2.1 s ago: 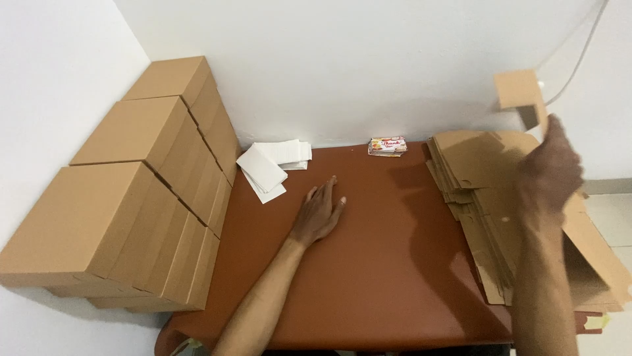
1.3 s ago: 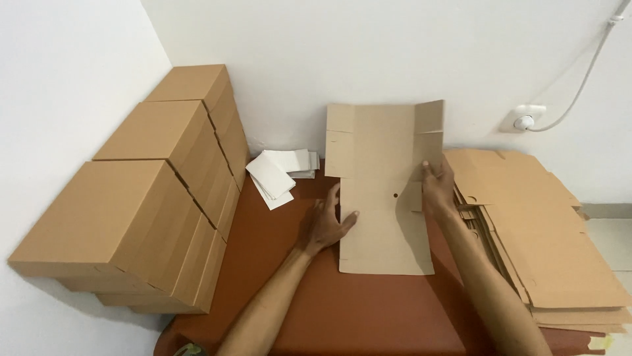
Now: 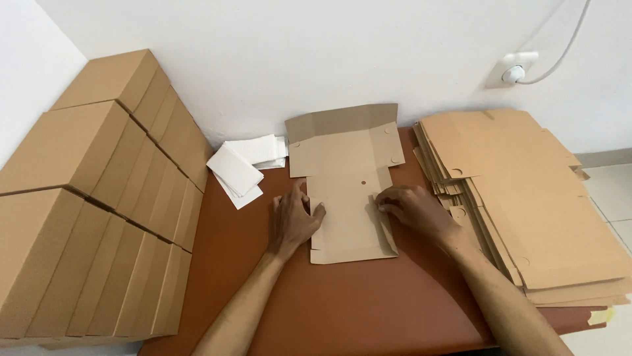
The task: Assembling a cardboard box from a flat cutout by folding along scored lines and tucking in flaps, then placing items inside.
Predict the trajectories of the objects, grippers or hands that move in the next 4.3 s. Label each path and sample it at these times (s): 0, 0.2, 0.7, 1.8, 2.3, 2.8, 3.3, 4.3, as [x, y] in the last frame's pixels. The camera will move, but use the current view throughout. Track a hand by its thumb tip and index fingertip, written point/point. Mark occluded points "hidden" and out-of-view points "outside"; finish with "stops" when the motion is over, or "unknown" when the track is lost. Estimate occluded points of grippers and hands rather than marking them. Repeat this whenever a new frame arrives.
left hand: [319, 208]/[306, 182] [319, 203]/[310, 182] [339, 219]/[336, 201] [325, 217]/[325, 207] [322, 217]/[317, 215] [321, 245]/[317, 241] [328, 218]/[325, 215] [330, 265]/[327, 230]
right hand: [381, 208]/[376, 202] [379, 224]/[376, 212] [389, 261]/[373, 232] [369, 216]/[367, 207] [361, 216]/[365, 218] [364, 214]/[337, 219] [366, 212]/[375, 208] [418, 253]/[383, 234]

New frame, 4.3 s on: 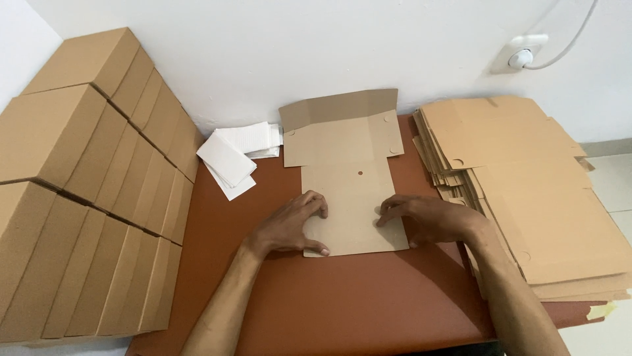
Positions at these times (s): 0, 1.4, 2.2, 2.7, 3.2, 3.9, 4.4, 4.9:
left hand: [325, 258]/[322, 222] [319, 251]/[324, 225] [314, 262]/[312, 247] [316, 240]/[304, 238] [351, 236]/[329, 223] [332, 244]/[339, 223] [338, 243]/[336, 237] [327, 208]/[310, 172]
right hand: [416, 245]/[380, 226] [383, 244]/[380, 235] [395, 262]/[385, 237] [393, 227]/[405, 227] [362, 231]/[365, 218] [386, 234]/[373, 221] [374, 195]/[377, 171] [367, 193]/[361, 173]

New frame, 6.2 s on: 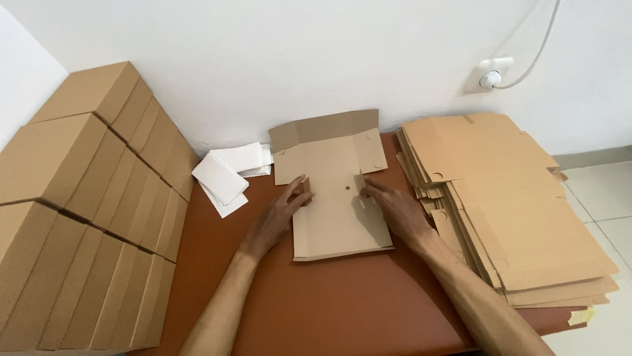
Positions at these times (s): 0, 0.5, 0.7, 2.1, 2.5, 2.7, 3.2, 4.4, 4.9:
brown cardboard box cutout: [331, 185] [335, 192] [330, 190] [332, 211] [331, 209] [330, 209] stops
left hand: [285, 213]/[312, 197] [292, 207]/[301, 203] [291, 208]/[293, 204] [315, 219]/[298, 191] [335, 229]/[321, 196] [331, 224]/[314, 195] [316, 216]/[291, 174] [322, 232]/[319, 208] [334, 236]/[325, 203]
right hand: [382, 200]/[358, 190] [361, 202]/[366, 194] [362, 202]/[369, 198] [343, 212]/[356, 185] [336, 221]/[336, 197] [334, 219]/[335, 196] [331, 215]/[349, 176] [360, 211]/[349, 201] [330, 231]/[331, 200]

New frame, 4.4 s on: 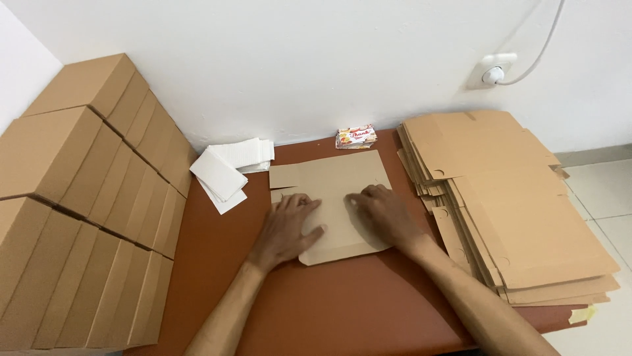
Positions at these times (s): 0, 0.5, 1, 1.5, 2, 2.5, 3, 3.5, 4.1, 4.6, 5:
brown cardboard box cutout: [333, 206] [330, 201] [332, 200] [341, 243] [330, 239] [333, 226] [337, 220] [338, 221] [338, 222] [328, 221] [327, 221]
left hand: [322, 230]/[319, 205] [334, 233]/[325, 200] [338, 233]/[330, 198] [332, 250]/[333, 245] [328, 245]/[330, 222] [298, 206]/[311, 198] [331, 234]/[336, 220] [332, 235]/[339, 224] [333, 235]/[339, 222] [310, 218]/[317, 200] [302, 214]/[302, 204]
right hand: [360, 208]/[349, 199] [330, 229]/[332, 198] [331, 219]/[330, 195] [340, 210]/[343, 196] [345, 211]/[343, 199] [356, 201]/[351, 186] [367, 190]/[372, 188] [364, 185]/[371, 180] [374, 184]/[371, 174] [346, 216]/[345, 213] [349, 232]/[346, 206]

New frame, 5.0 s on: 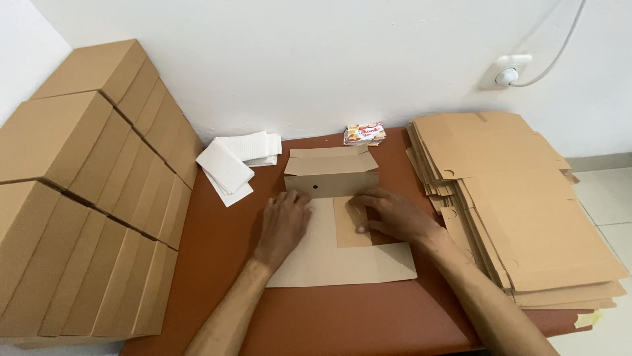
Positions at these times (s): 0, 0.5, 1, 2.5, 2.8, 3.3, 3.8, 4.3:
left hand: [309, 210]/[309, 199] [285, 207]/[294, 201] [278, 190]/[289, 186] [301, 241]/[298, 240] [301, 244]/[299, 239] [317, 239]/[327, 214] [323, 266]/[316, 236] [328, 250]/[323, 246]
right hand: [357, 229]/[354, 203] [352, 251]/[345, 208] [343, 234]/[342, 205] [345, 234]/[333, 223] [344, 234]/[333, 221] [351, 211]/[345, 199] [375, 199]/[389, 211] [377, 188]/[400, 215]

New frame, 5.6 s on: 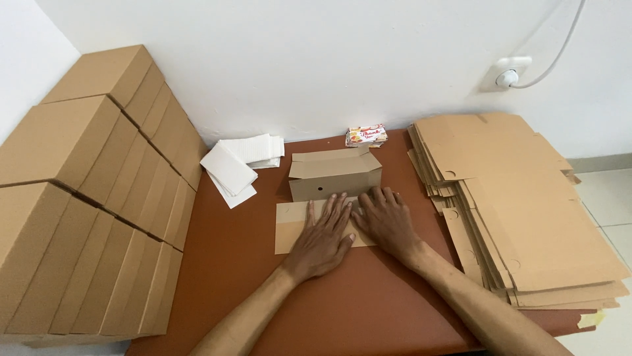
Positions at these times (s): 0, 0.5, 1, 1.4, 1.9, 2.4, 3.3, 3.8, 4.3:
brown cardboard box cutout: [339, 201] [339, 200] [342, 211] [342, 217] stops
left hand: [353, 234]/[351, 204] [349, 229]/[354, 208] [349, 272]/[342, 265] [346, 273]/[343, 266] [315, 230]/[308, 243] [280, 230]/[273, 239] [319, 263]/[318, 252] [323, 284]/[325, 253] [331, 298]/[326, 262]
right hand: [354, 211]/[366, 205] [365, 195]/[372, 201] [396, 187]/[416, 228] [392, 198]/[409, 234] [364, 248]/[363, 240] [382, 265]/[362, 259] [355, 274]/[353, 255] [345, 265]/[339, 266] [363, 200]/[363, 177]

